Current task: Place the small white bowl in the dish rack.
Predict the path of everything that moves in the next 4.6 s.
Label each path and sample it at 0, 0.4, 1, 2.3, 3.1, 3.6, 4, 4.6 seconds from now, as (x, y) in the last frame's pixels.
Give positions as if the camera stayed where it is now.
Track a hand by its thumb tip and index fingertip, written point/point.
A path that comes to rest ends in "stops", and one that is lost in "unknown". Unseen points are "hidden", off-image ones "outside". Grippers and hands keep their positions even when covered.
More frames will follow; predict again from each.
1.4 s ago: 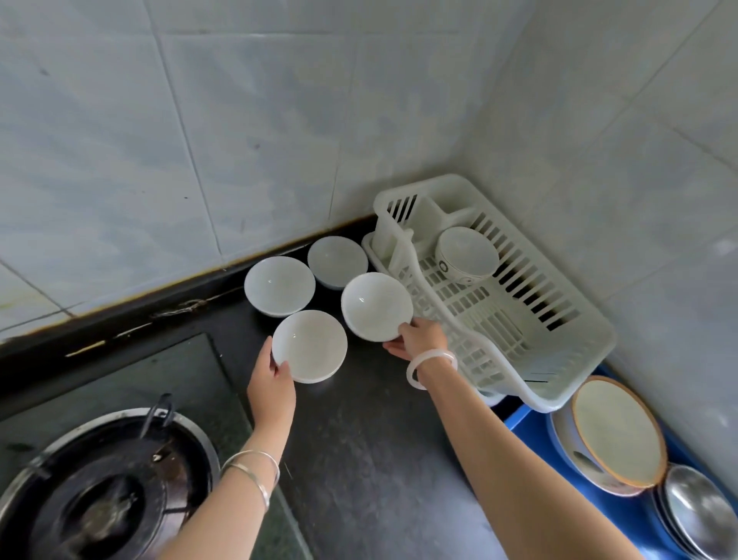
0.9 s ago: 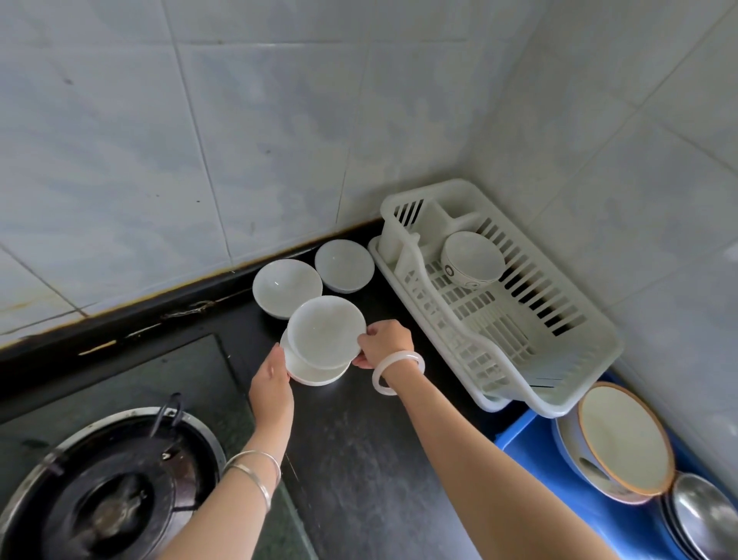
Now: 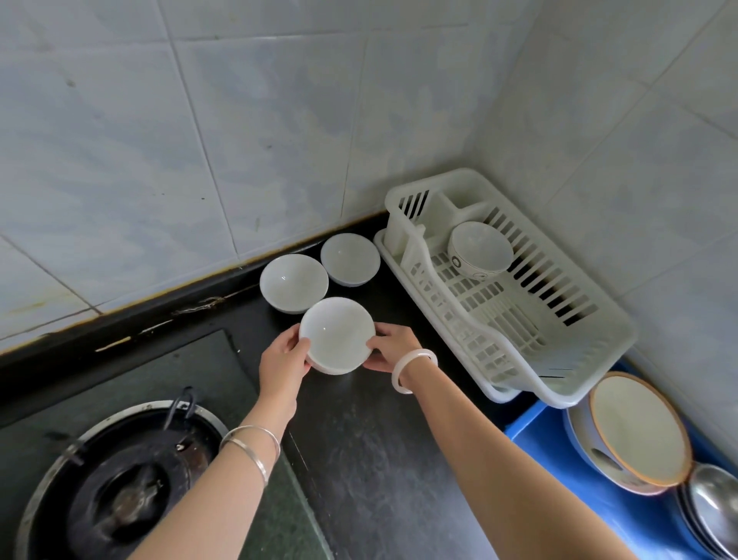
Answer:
small white bowl: (337, 334) (453, 271) (537, 304) (547, 308) (540, 309) stops
small white bowl: (336, 345) (445, 283) (523, 316) (532, 319) stops
shallow grayish-white bowl: (349, 259) (349, 259) (349, 259) (349, 259) (349, 259) (349, 258) (328, 246) (293, 276)
left hand: (307, 342)/(306, 323) (416, 270)/(419, 253) (505, 301)/(512, 291) (520, 300)/(524, 302) (329, 284)/(321, 265) (274, 301)/(257, 272) (264, 296)/(257, 276) (266, 289)/(260, 277)
right hand: (367, 347)/(362, 327) (483, 294)/(476, 279) (567, 299)/(556, 316) (576, 304)/(570, 300) (395, 283)/(385, 279) (367, 276)/(372, 272) (360, 257)/(351, 256) (329, 276)/(323, 285)

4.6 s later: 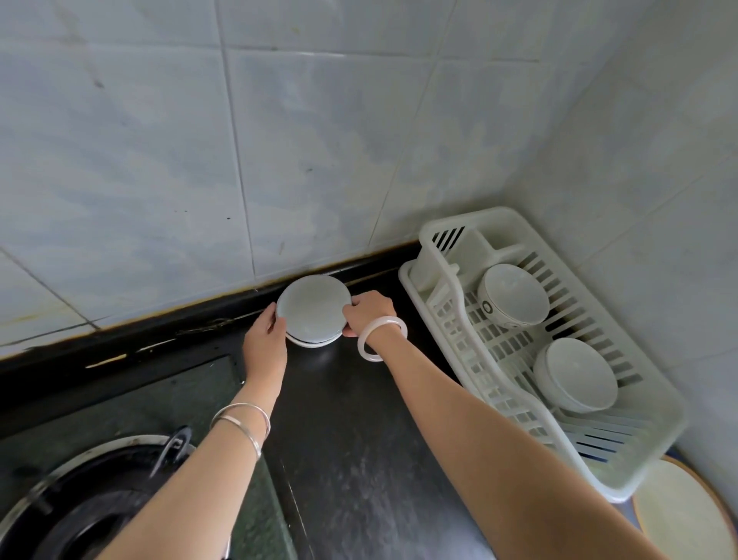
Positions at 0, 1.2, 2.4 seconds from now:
shallow grayish-white bowl: (314, 307) (541, 315) (525, 351)
shallow white bowl: (311, 321) (521, 322) (507, 356)
left hand: (281, 317)/(275, 302) (486, 308)/(500, 291) (495, 320)/(491, 329)
right hand: (352, 310)/(343, 318) (566, 335)/(563, 322) (540, 373)/(535, 379)

